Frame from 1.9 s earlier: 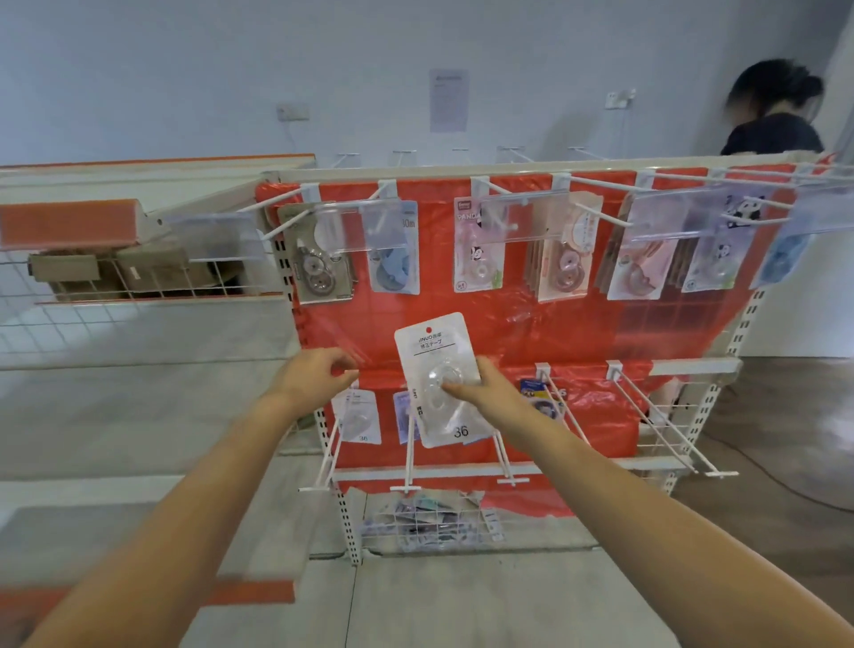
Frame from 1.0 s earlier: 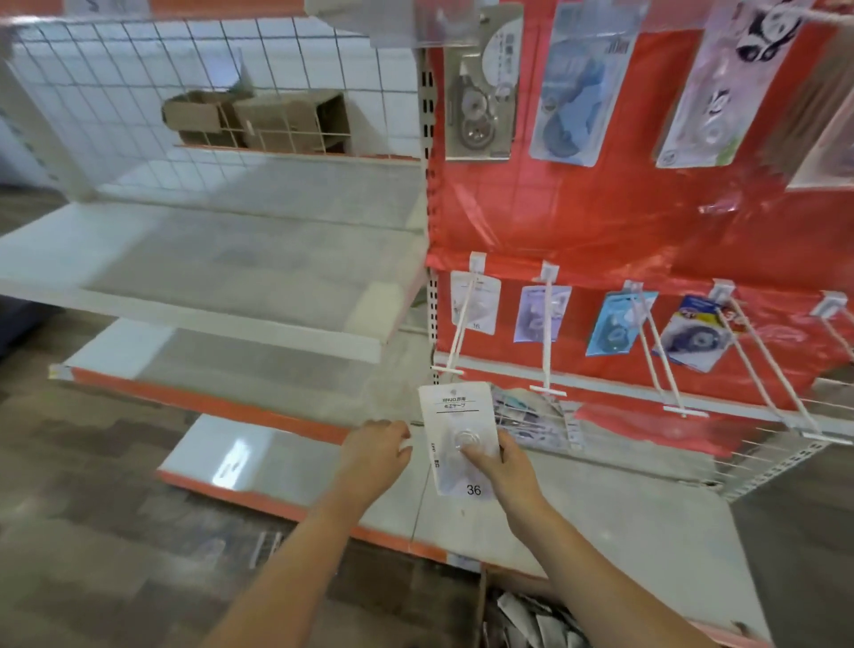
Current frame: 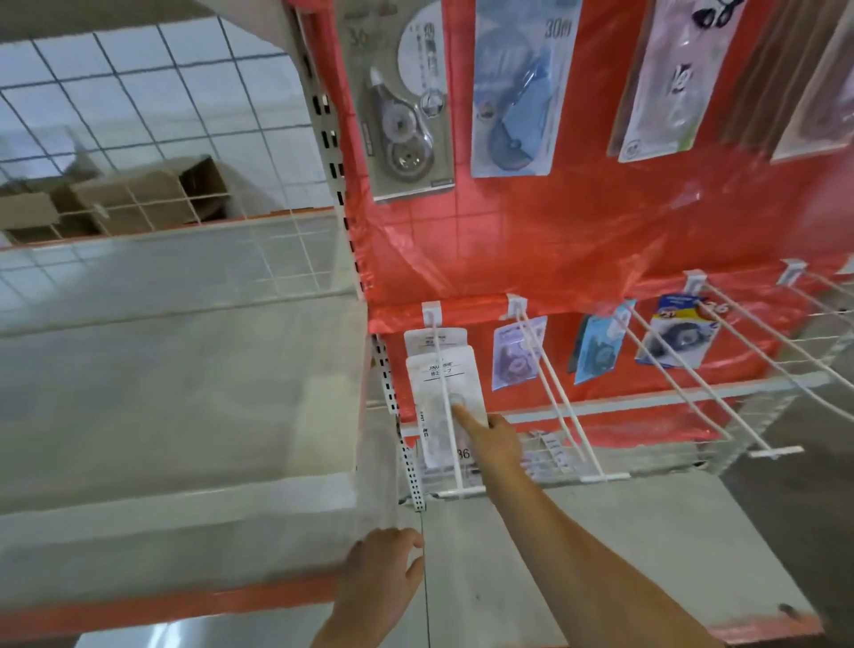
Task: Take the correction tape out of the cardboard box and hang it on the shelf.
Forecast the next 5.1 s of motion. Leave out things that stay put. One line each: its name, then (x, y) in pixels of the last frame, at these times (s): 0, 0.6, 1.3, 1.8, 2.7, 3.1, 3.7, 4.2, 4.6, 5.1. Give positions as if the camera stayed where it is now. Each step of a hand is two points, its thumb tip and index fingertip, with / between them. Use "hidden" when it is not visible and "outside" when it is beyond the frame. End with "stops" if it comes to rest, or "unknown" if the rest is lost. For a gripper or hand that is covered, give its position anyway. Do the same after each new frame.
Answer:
white correction tape pack: (447, 405) (414, 352) stops
left hand: (426, 543)/(428, 525) (498, 526)/(494, 500) outside outside outside outside outside outside outside outside
right hand: (451, 400)/(472, 418) (541, 488)/(540, 472) outside outside outside outside outside outside outside outside

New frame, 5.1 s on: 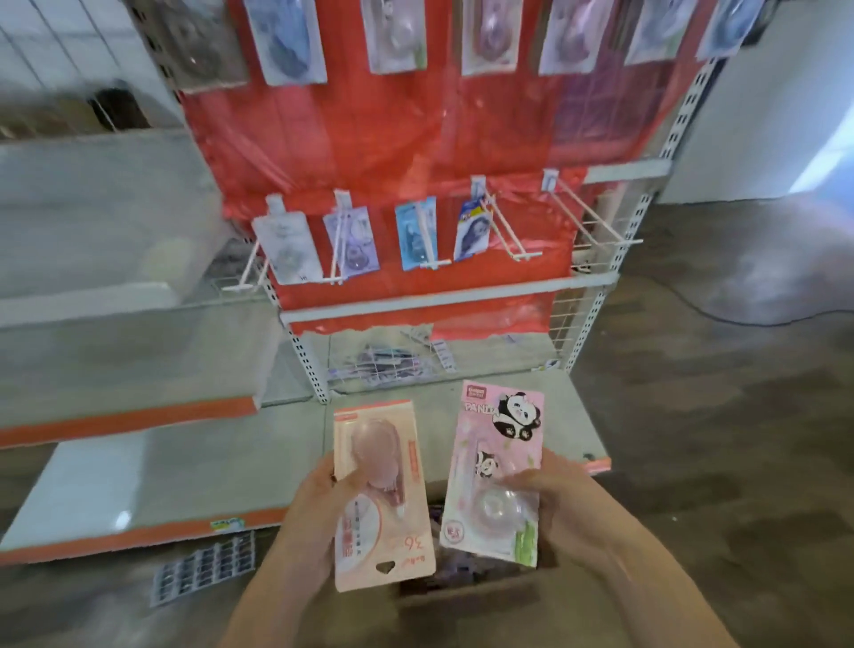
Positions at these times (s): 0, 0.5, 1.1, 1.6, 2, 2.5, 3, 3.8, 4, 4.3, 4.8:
pink panda correction tape pack: (492, 473) (436, 389) (476, 224) (517, 87) (414, 26) outside outside outside outside outside outside
peach correction tape pack: (382, 494) (209, 501) (274, 290) (404, 138) (346, 119) (284, 84) (255, 98) (272, 100) (269, 94) (267, 73) (326, 145)
left hand: (382, 473)/(384, 460) (281, 426)/(284, 417) (313, 273)/(324, 265) (391, 147)/(394, 150) (336, 134)/(342, 145) (297, 83)/(302, 115) (270, 119)/(286, 136) (285, 113)/(294, 131) (276, 106)/(295, 139) (277, 96)/(300, 131) (341, 149)/(345, 163)
right hand: (492, 497)/(476, 451) (449, 420)/(424, 381) (483, 234)/(475, 227) (529, 100)/(520, 94) (433, 41)/(427, 30) (417, 21)/outside (419, 4)/outside outside outside/(405, 0) (395, 4)/(399, 24) (325, 87)/(325, 96)

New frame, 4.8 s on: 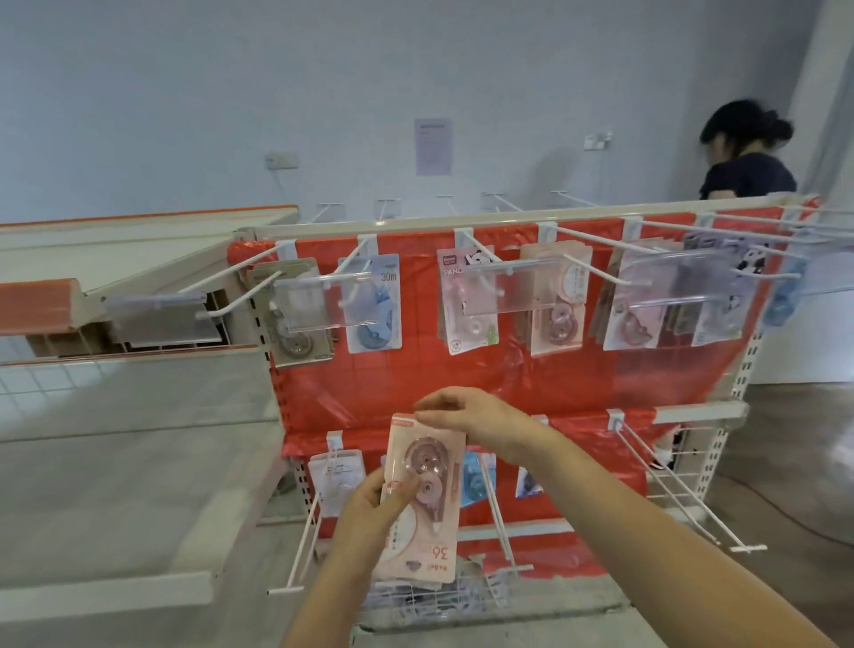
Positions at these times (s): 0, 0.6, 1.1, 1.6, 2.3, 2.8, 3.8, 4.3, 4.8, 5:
peach correction tape pack: (420, 498) (438, 451) (486, 470) (639, 370) (623, 345) (560, 300) (560, 316) (560, 316) hidden hidden
left hand: (427, 472)/(427, 474) (411, 461)/(410, 446) (460, 440)/(464, 437) (497, 420)/(492, 421) (512, 479)/(506, 486) (477, 490)/(472, 492) (446, 562)/(428, 522) outside outside outside
right hand: (415, 409)/(412, 408) (486, 401)/(483, 400) (498, 485)/(498, 456) (634, 390)/(639, 373) (627, 354)/(623, 361) (560, 310)/(570, 340) (552, 520)/(549, 494) outside outside outside

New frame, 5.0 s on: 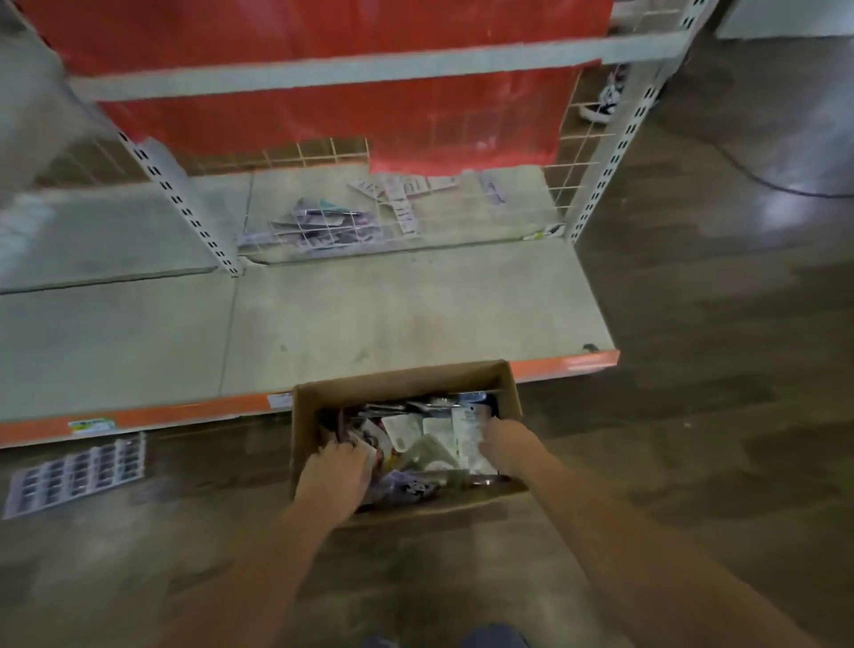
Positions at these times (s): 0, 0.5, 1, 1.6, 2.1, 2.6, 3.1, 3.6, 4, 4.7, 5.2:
purple correction tape pack: hidden hidden hidden (400, 422) (390, 427) (388, 431) (385, 442) (350, 424) (227, 403) hidden hidden
white correction tape pack: hidden (464, 437) (469, 437) (462, 449) (447, 444) (439, 442) (435, 435) (451, 411) (417, 400) hidden hidden
left hand: (376, 464)/(369, 451) (386, 437)/(404, 416) (392, 438)/(417, 421) (395, 422)/(398, 414) (368, 414)/(372, 398) (379, 438)/(372, 428) (396, 446)/(391, 439) (361, 430)/(358, 417) (240, 405)/(253, 389) unknown
right hand: (483, 440)/(488, 439) (473, 433)/(473, 414) (473, 424)/(475, 406) (465, 423)/(463, 424) (446, 438)/(450, 420) (440, 446)/(446, 441) (439, 445)/(436, 433) (443, 400)/(436, 394) (415, 399)/(395, 371) unknown

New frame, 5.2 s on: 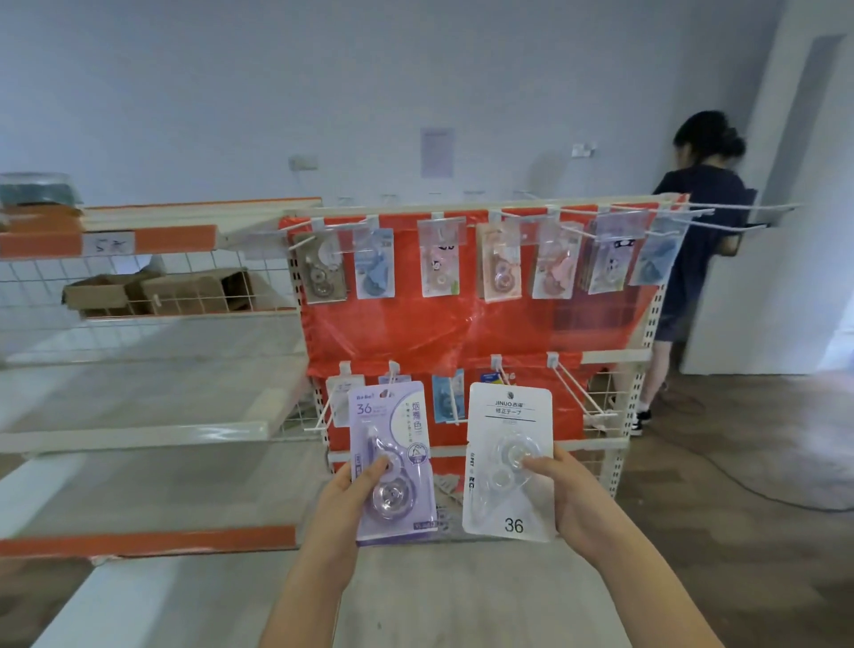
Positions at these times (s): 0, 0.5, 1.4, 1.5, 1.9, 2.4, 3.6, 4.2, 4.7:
purple correction tape pack: (392, 461) (429, 496) (518, 485) (498, 496) (391, 541) (253, 548) (266, 566) (276, 593) (323, 552)
white correction tape pack: (510, 461) (544, 498) (628, 464) (599, 468) (474, 502) (344, 504) (339, 481) (341, 485) (343, 452)
left hand: (392, 463)/(397, 451) (429, 490)/(431, 483) (558, 476)/(549, 467) (538, 486)/(530, 477) (412, 529)/(410, 526) (243, 528)/(249, 528) (263, 537)/(270, 542) (255, 563)/(258, 566) unknown
right hand: (514, 462)/(507, 436) (547, 498)/(541, 467) (667, 458)/(642, 446) (636, 463)/(613, 448) (493, 492)/(479, 478) (333, 491)/(333, 486) (332, 463)/(334, 455) (333, 461)/(340, 456) unknown

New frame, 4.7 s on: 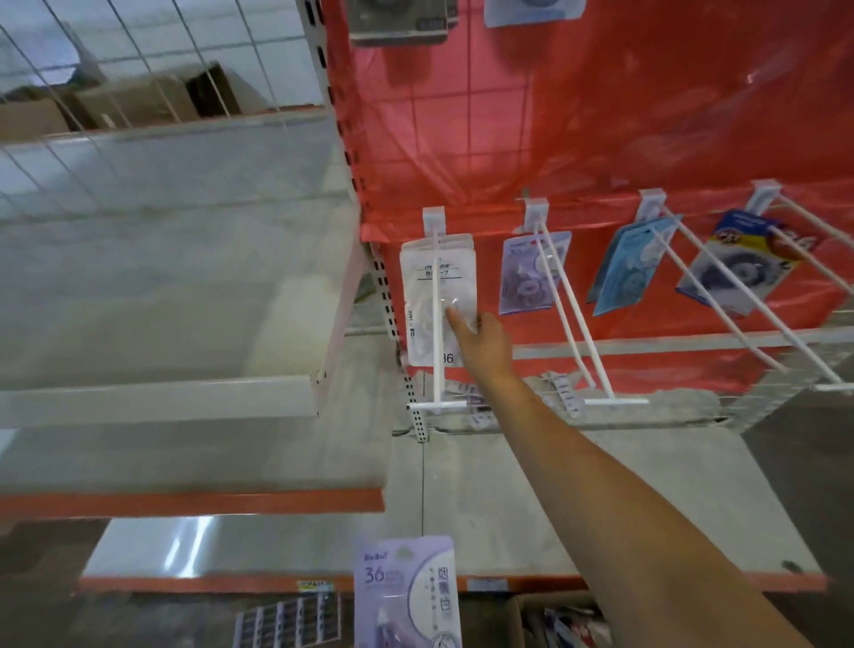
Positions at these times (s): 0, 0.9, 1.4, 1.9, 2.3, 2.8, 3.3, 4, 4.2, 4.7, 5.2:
purple correction tape pack: (449, 570) (552, 453) (527, 351) (495, 274) (495, 274) hidden hidden hidden hidden hidden hidden
white correction tape pack: (440, 374) (423, 284) (423, 284) (423, 284) (423, 284) hidden hidden hidden hidden hidden hidden
blue, yellow and white correction tape pack: hidden hidden hidden hidden hidden outside outside outside outside (600, 636) (600, 624)

